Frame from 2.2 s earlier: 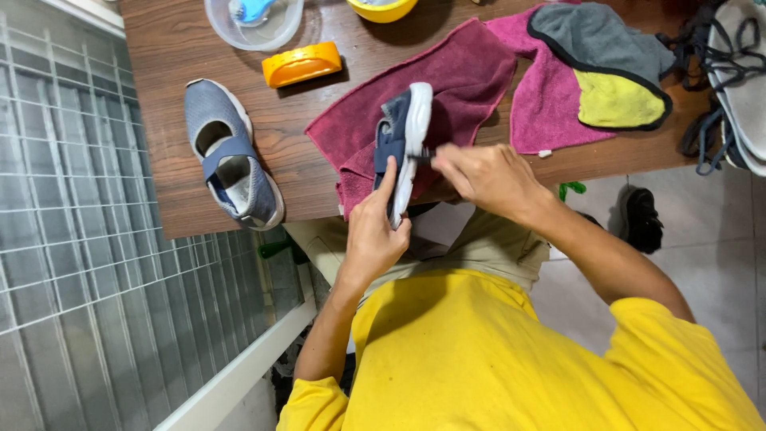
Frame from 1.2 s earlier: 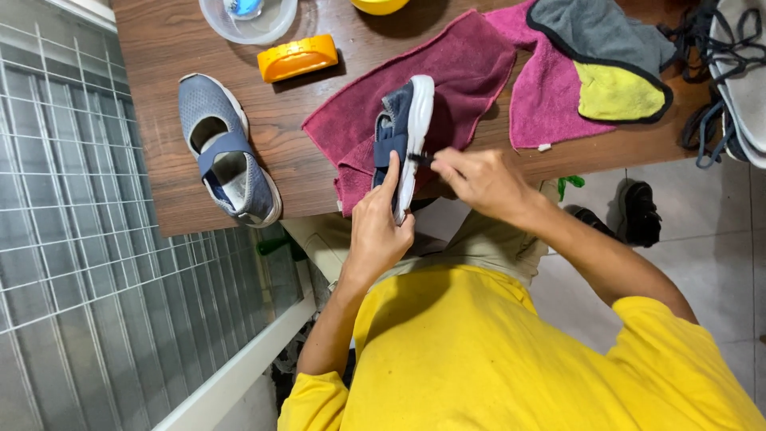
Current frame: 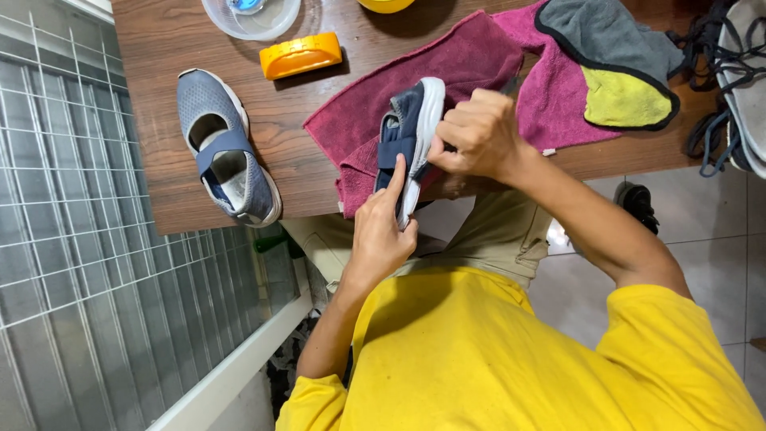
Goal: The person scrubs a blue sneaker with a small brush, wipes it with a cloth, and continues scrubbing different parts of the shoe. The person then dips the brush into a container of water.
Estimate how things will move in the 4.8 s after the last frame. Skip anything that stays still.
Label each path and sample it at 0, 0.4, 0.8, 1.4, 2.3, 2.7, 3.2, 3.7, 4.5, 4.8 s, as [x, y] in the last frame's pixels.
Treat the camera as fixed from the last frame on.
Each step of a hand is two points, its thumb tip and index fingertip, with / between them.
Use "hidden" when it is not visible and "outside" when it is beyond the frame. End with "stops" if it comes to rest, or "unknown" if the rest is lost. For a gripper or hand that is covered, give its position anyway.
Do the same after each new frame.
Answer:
small black brush: [467, 125] [475, 97] [476, 87] [462, 105] [468, 119] [452, 158] [449, 155] [450, 160] [452, 142] [460, 132]
left hand: [408, 223]/[400, 155] [405, 220]/[399, 153] [406, 222]/[400, 153] [406, 220]/[400, 152] [411, 220]/[396, 174] [408, 223]/[403, 179] stops
right hand: [437, 129]/[457, 143] [454, 103]/[468, 119] [449, 96]/[463, 112] [437, 108]/[457, 121] [451, 106]/[469, 129] [433, 141]/[454, 156] [435, 141]/[451, 157] [436, 142]/[450, 158] [434, 138]/[455, 155] [438, 130]/[452, 147]

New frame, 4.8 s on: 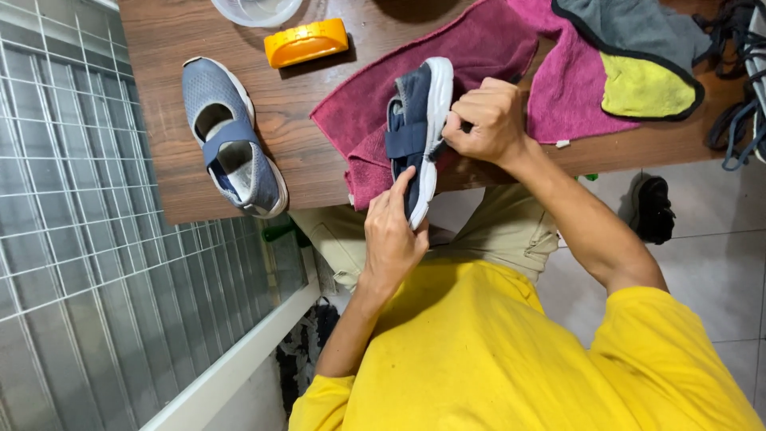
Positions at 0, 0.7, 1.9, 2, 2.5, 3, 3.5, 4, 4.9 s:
small black brush: [468, 123] [470, 126] [457, 149] [461, 138] [464, 143] [460, 134] [466, 135] [471, 130] [455, 168]
right hand: [445, 122]/[460, 139] [447, 123]/[457, 141] [434, 140]/[453, 160] [438, 129]/[458, 149] [442, 139]/[466, 157] [443, 131]/[460, 147] [441, 139]/[454, 149] [443, 134]/[459, 148] [434, 152]/[455, 163]

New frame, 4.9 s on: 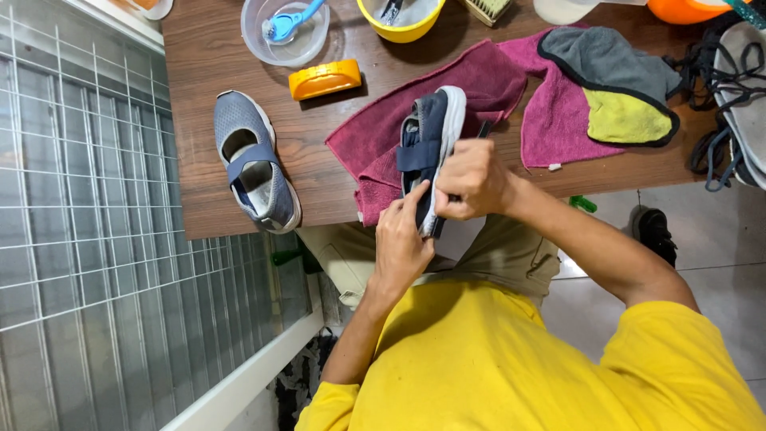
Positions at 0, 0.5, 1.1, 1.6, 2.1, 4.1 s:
navy blue strap sneaker with white sole: [430, 153] [429, 157] [428, 151] [426, 154] [421, 160] [418, 140]
small black brush: [458, 186] [460, 180] [462, 170] [466, 180] [473, 164] hidden
left hand: [424, 236]/[425, 182] [424, 235]/[423, 182] [424, 236]/[424, 183] [422, 231]/[416, 179] [426, 229]/[411, 206] [441, 188]/[416, 179]
right hand: [439, 171]/[458, 181] [439, 166]/[454, 175] [440, 168]/[460, 180] [444, 174]/[461, 183] [451, 154]/[475, 171] [504, 15]/[500, 42]

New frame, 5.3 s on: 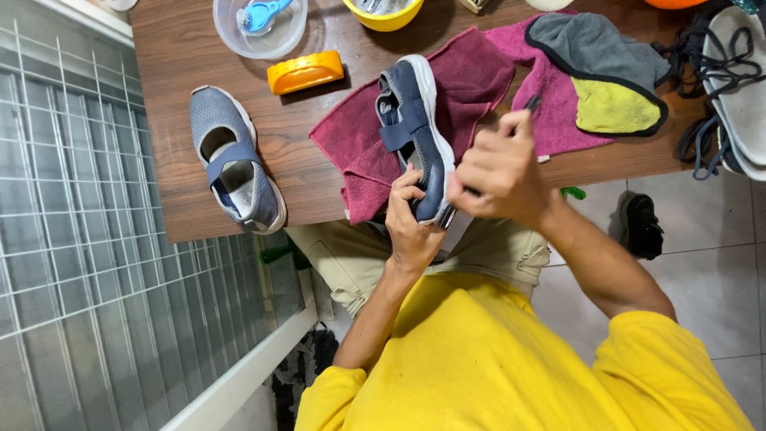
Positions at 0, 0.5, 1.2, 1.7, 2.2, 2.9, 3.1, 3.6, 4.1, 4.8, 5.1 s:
small black brush: [485, 168] [487, 167] [483, 170] [480, 168] [480, 173] [485, 158] [495, 141] [492, 133] [491, 127] [472, 143] [471, 130]
left hand: [439, 196]/[422, 202] [434, 205]/[423, 202] [439, 196]/[419, 203] [434, 197]/[417, 207] [435, 198]/[421, 210] [439, 197]/[421, 208] [437, 199]/[422, 210] [438, 203]/[420, 206] [438, 205]/[417, 209] [424, 206]/[405, 220] [426, 206]/[402, 221]
right hand: [459, 156]/[479, 172] [471, 153]/[486, 177] [455, 165]/[478, 181] [451, 159]/[474, 174] [451, 160]/[475, 178] [453, 163]/[477, 176] [458, 146]/[479, 165] [466, 144]/[478, 165] [463, 139]/[479, 159] [441, 148]/[464, 161] [441, 139]/[465, 153]

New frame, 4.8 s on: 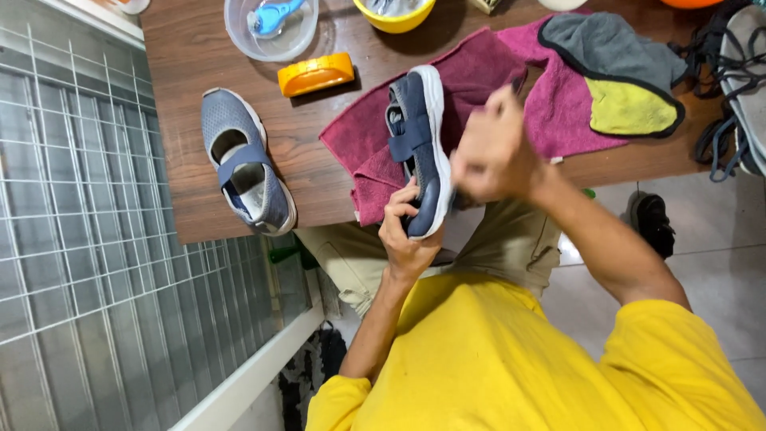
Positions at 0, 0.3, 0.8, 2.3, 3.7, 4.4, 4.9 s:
navy blue strap sneaker with white sole: [420, 147] [420, 147] [420, 148] [408, 155] [404, 150] stops
small black brush: [486, 144] [485, 130] [467, 130] [473, 99] [461, 77] [459, 49] [455, 17]
left hand: [436, 207]/[416, 221] [438, 208]/[413, 222] [431, 216]/[407, 220] [415, 216]/[389, 218] [409, 216]/[383, 215] [403, 216]/[379, 212] [398, 211]/[370, 213]
right hand: [454, 148]/[477, 162] [454, 140]/[478, 154] [442, 138]/[466, 152] [455, 83]/[470, 102] [436, 88]/[450, 102] [436, 53]/[454, 68] [437, 15]/[456, 37]

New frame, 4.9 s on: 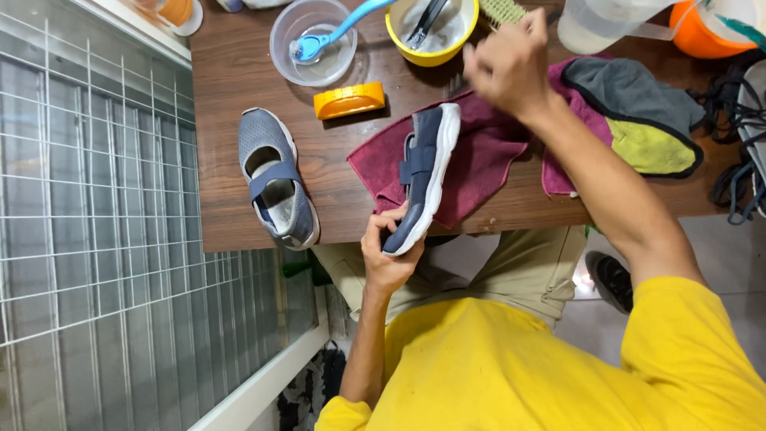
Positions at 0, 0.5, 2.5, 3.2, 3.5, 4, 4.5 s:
navy blue strap sneaker with white sole: [425, 176] [402, 201] [445, 242] [386, 279] [378, 290] [420, 349] [420, 324]
maroon cloth: [468, 150] [468, 150] hidden [485, 312] stops
clear plastic measuring jug: [601, 22] [601, 22] [601, 22] [601, 22] [601, 22] [576, 107] [560, 178]
left hand: [421, 234]/[394, 234] [405, 260]/[373, 258] [439, 341]/[417, 332] [354, 305]/[360, 275] [324, 307]/[345, 283] [389, 347]/[406, 332] [397, 313]/[410, 310]

